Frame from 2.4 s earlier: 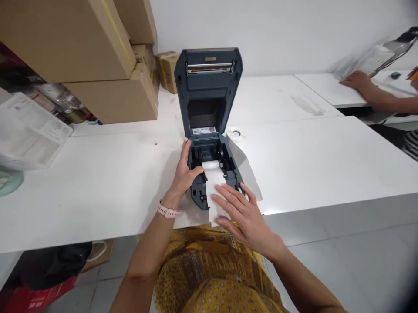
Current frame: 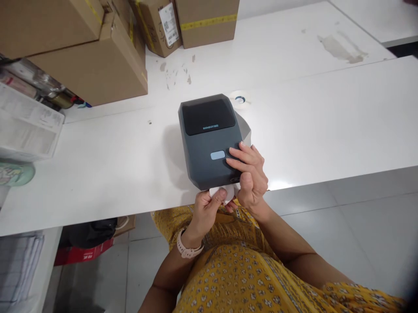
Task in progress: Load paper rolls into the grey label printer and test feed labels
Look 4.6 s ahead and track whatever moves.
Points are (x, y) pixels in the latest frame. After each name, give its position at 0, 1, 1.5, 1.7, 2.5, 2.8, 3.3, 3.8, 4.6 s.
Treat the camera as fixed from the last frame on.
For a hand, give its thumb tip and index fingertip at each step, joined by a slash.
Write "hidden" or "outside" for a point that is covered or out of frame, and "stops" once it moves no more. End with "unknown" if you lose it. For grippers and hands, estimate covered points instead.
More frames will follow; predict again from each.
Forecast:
grey label printer: (211, 143) (210, 147) (209, 146) (210, 147) (211, 132) (208, 133) (207, 128) (203, 111) (204, 110)
left hand: (227, 188)/(232, 200) (188, 190)/(184, 176) (190, 191)/(185, 178) (195, 192)/(186, 176) (203, 192)/(213, 186) (204, 196)/(218, 193) (187, 194)/(200, 190) (194, 128)/(177, 112) (194, 129)/(168, 103)
right hand: (247, 174)/(225, 159) (207, 195)/(203, 165) (219, 162)/(212, 160) (222, 163)/(211, 160) (286, 32)/(216, 36) unknown

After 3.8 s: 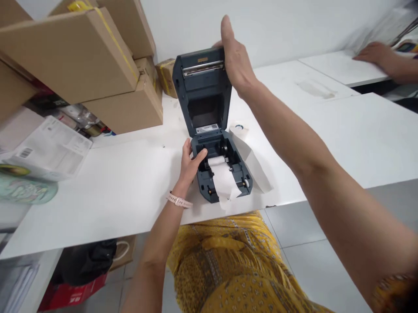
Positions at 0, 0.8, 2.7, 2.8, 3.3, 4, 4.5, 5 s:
grey label printer: (212, 137) (213, 137) (217, 136) (217, 137) (215, 135) (213, 136) (211, 137) (225, 160)
small narrow paper roll: (216, 162) (218, 163) (258, 149) stops
large wide label roll: (239, 131) (239, 131) (247, 120) (224, 141) (213, 158) (216, 155) (219, 154) hidden
left hand: (205, 150)/(190, 139) (204, 151)/(183, 133) (201, 151)/(188, 135) (201, 151)/(187, 135) (201, 151)/(188, 135) (200, 148)/(196, 138) (140, 64)/(177, 60) (214, 190)/(223, 175)
right hand: (230, 18)/(216, 55) (219, 164)/(209, 161) (238, 134)/(231, 118) (228, 156)/(214, 135) (209, 171)/(203, 156) (224, 216)/(218, 188) (234, 220)/(224, 200) (252, 232)/(247, 221)

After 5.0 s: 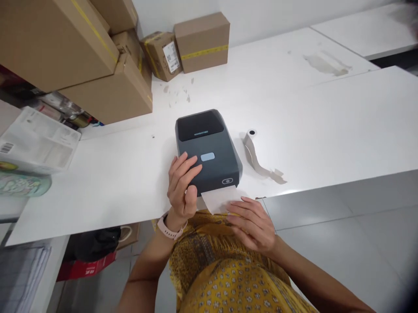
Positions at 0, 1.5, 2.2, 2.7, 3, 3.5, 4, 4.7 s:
grey label printer: (207, 152) (203, 149) (203, 153) (202, 151) (201, 150) (206, 152) (203, 148) (199, 126)
left hand: (191, 185)/(203, 168) (171, 207)/(186, 205) (220, 206)/(223, 218) (203, 204)/(206, 222) (175, 192)/(173, 176) (200, 192)/(181, 170) (164, 174)/(170, 154) (192, 156)/(179, 128)
right hand: (234, 224)/(225, 216) (225, 168)/(208, 157) (226, 168)/(210, 161) (219, 175)/(207, 164) (199, 187)/(205, 175) (230, 182)/(232, 158) (235, 164)/(230, 125) (185, 26)/outside

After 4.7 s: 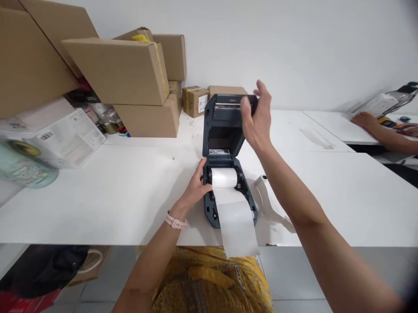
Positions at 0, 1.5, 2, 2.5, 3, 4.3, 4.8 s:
small narrow paper roll: (262, 182) (262, 182) hidden hidden hidden (225, 188) (225, 188)
large wide label roll: (224, 178) (266, 160) (255, 159) (252, 163) (248, 163) stops
right hand: (248, 104)/(250, 86) (262, 164)/(262, 141) (251, 165)/(252, 149) (247, 167)/(250, 153) (257, 171)/(257, 156) (225, 188)/(221, 185) (226, 187)/(216, 184)

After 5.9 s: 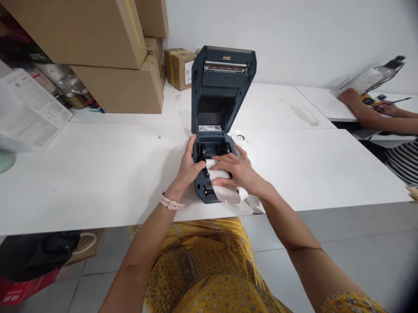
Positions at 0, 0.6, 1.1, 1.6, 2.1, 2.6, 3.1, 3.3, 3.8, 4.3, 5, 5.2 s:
right hand: (211, 181)/(210, 171) (215, 184)/(209, 171) (215, 185)/(210, 170) (213, 186)/(210, 170) (268, 61)/(269, 35) (281, 52)/(266, 46) (215, 143)/(206, 144) (216, 146)/(205, 146) (223, 151)/(202, 145) (223, 151)/(202, 145) (223, 152)/(203, 148) (221, 152)/(203, 149)

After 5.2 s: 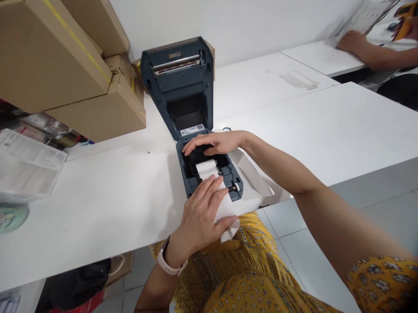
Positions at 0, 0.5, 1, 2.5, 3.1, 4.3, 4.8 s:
grey label printer: (195, 135) (195, 135) (199, 138) (205, 168) (205, 167) (200, 140) (205, 140)
left hand: (239, 218)/(229, 191) (241, 232)/(231, 198) (240, 245)/(253, 235) (213, 219)/(222, 239) (204, 223)/(204, 217) (196, 161)/(175, 141) (193, 167)/(179, 142)
right hand: (206, 154)/(186, 157) (200, 133)/(195, 132) (210, 16)/(186, 57) (231, 188)/(216, 183) (211, 175)/(211, 184) (195, 5)/outside (200, 164)/(197, 167)

